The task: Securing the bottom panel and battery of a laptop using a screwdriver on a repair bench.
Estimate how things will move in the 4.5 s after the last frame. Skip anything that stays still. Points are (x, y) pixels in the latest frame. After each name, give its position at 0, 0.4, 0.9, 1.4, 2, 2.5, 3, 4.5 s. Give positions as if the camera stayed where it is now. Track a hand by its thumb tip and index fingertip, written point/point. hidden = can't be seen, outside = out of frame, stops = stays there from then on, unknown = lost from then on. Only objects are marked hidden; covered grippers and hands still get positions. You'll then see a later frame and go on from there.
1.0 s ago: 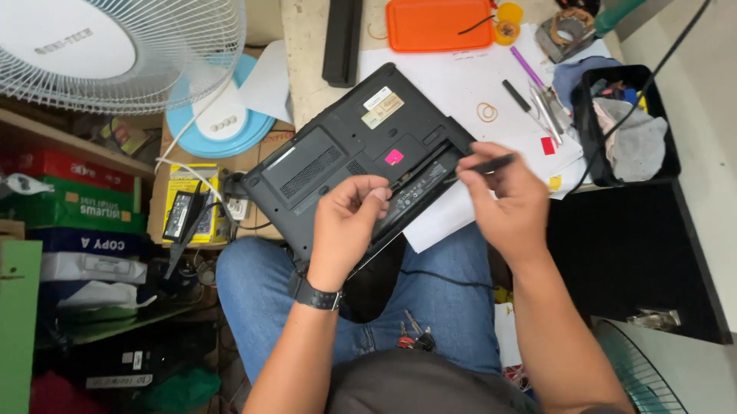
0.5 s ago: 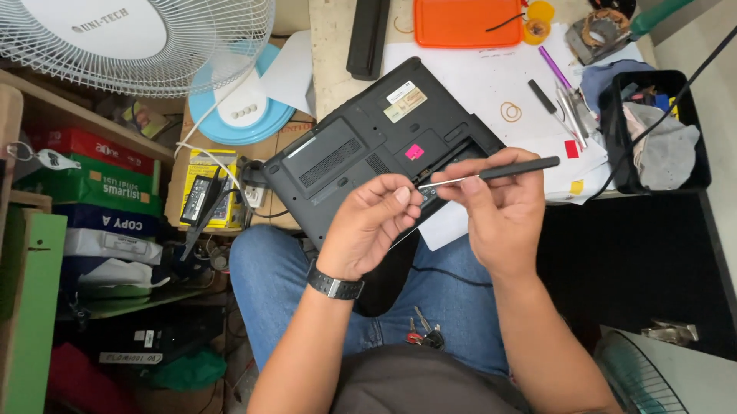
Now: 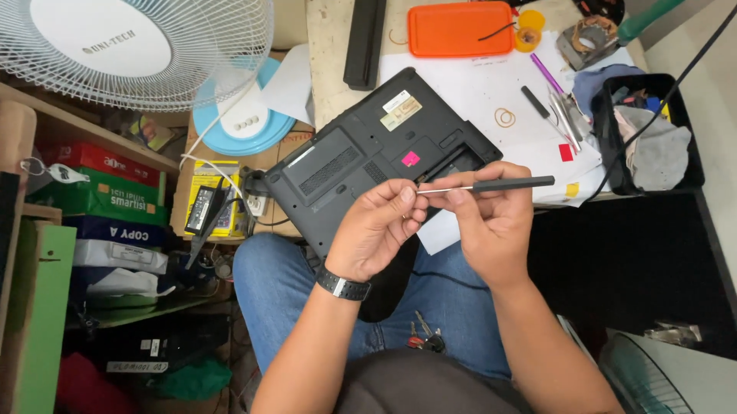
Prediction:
black-handled precision screwdriver: (488, 185) (490, 177) (467, 167) (452, 174) (435, 181) (440, 178) (436, 175) (537, 152)
left hand: (411, 190)/(417, 190) (422, 183)/(423, 183) (422, 202)/(426, 194) (416, 213)/(422, 199) (399, 211)/(402, 195) (408, 222)/(408, 206) (414, 231)/(412, 211) (427, 229)/(425, 198)
right hand: (455, 187)/(480, 175) (461, 179)/(478, 168) (451, 181)/(485, 138) (442, 189)/(462, 145) (428, 193)/(435, 150) (444, 183)/(444, 152) (436, 179)/(430, 144) (534, 151)/(571, 121)

